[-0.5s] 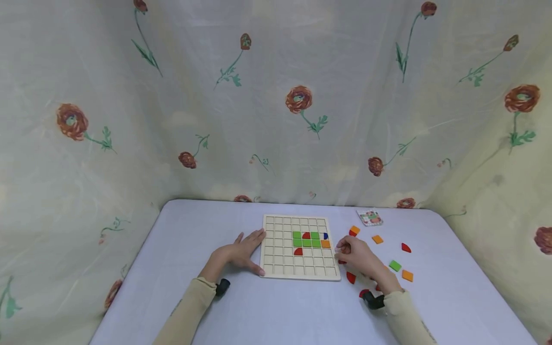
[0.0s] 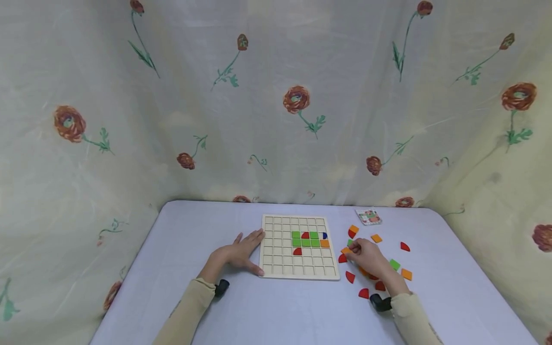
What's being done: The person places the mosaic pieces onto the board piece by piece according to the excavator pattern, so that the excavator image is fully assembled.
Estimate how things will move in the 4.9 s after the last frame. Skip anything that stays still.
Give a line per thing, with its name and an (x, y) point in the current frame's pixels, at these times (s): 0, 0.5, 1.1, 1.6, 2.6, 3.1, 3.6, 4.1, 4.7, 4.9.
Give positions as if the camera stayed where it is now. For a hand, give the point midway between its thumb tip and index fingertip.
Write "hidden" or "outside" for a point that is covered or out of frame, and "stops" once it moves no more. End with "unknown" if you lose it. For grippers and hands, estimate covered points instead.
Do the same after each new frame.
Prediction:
orange square tile: (347, 251) (344, 248) (316, 250) (307, 251) stops
orange square tile: (376, 239) (376, 239) (376, 239) (376, 239) (376, 239) (376, 238) (376, 238) (374, 239) (334, 251) (322, 254)
right hand: (348, 247) (345, 245) (318, 246) (310, 246) (315, 244) (359, 230) (377, 234) (373, 236) (335, 246) (324, 249)

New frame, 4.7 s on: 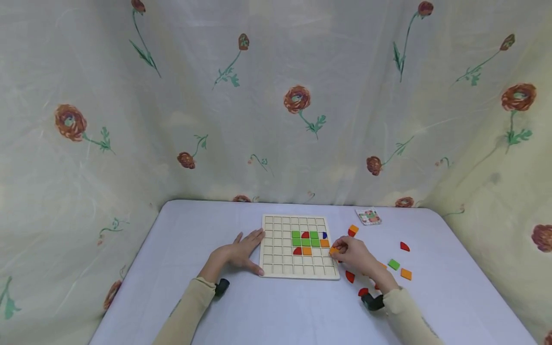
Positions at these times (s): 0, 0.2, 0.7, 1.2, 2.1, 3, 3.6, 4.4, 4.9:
orange square tile: (334, 251) (322, 254) (316, 250) stops
red quarter-circle tile: (372, 263) (372, 263) (372, 263) (372, 263) (372, 260) (365, 259) (359, 255) (326, 252) (326, 250)
right hand: (335, 246) (324, 248) (317, 246) (317, 246) (363, 257) (364, 255) (356, 252) (327, 248) (327, 247)

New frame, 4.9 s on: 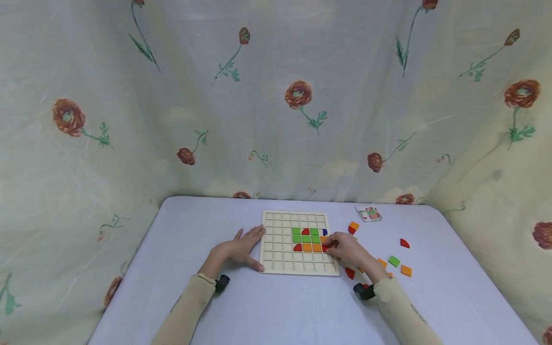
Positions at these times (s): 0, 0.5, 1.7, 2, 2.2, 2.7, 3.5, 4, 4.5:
red quarter-circle tile: (342, 255) (342, 255) (347, 255) (349, 253) (349, 254) (346, 254) (330, 257) stops
right hand: (327, 244) (342, 241) (347, 249) (347, 249) (348, 249) (345, 249) (331, 252) (330, 251) (343, 251)

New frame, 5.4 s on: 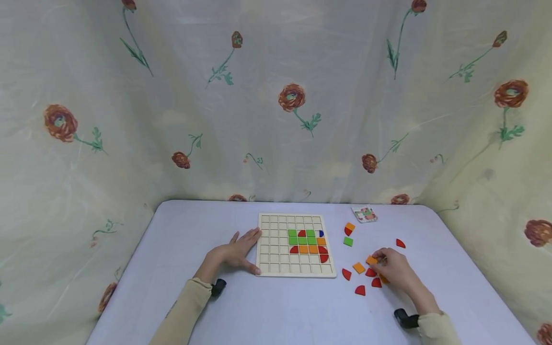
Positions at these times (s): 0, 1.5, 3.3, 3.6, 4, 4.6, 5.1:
orange square tile: (372, 261) (314, 258) stops
orange square tile: (402, 271) (402, 271) (335, 259) (307, 258) stops
right hand: (370, 257) (327, 251) (336, 254) (311, 253) (307, 253) (348, 236) (397, 240)

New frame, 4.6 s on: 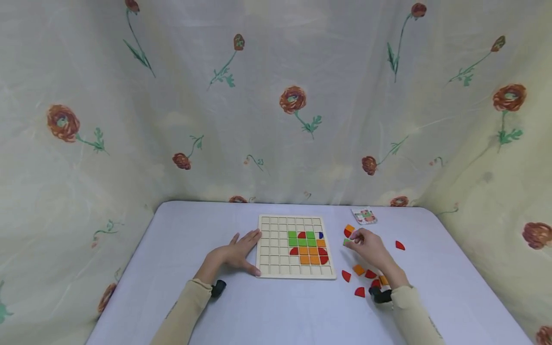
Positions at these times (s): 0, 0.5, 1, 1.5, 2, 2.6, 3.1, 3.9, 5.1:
red quarter-circle tile: (399, 245) (399, 244) (398, 245) (376, 242) (305, 257) (294, 258) stops
red quarter-circle tile: (370, 274) (370, 274) (370, 274) (370, 274) (370, 274) (370, 274) (370, 274) (369, 269) (348, 247)
right hand: (347, 238) (396, 241) (393, 241) (373, 242) (307, 252) (298, 255) (311, 253) (367, 265) (348, 244)

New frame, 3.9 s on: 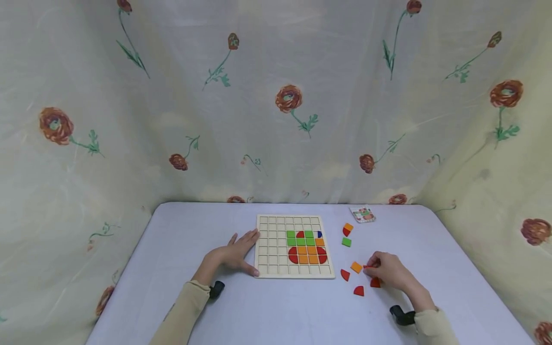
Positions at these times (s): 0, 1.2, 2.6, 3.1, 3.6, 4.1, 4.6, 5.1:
red quarter-circle tile: (367, 267) (346, 246) (291, 227) stops
orange square tile: (348, 227) (348, 227) (348, 227) (348, 227) (348, 226) (349, 227) (348, 227) (330, 226)
right hand: (366, 263) (346, 243) (294, 222) (317, 217) (350, 223) (351, 224) (349, 225) (331, 222)

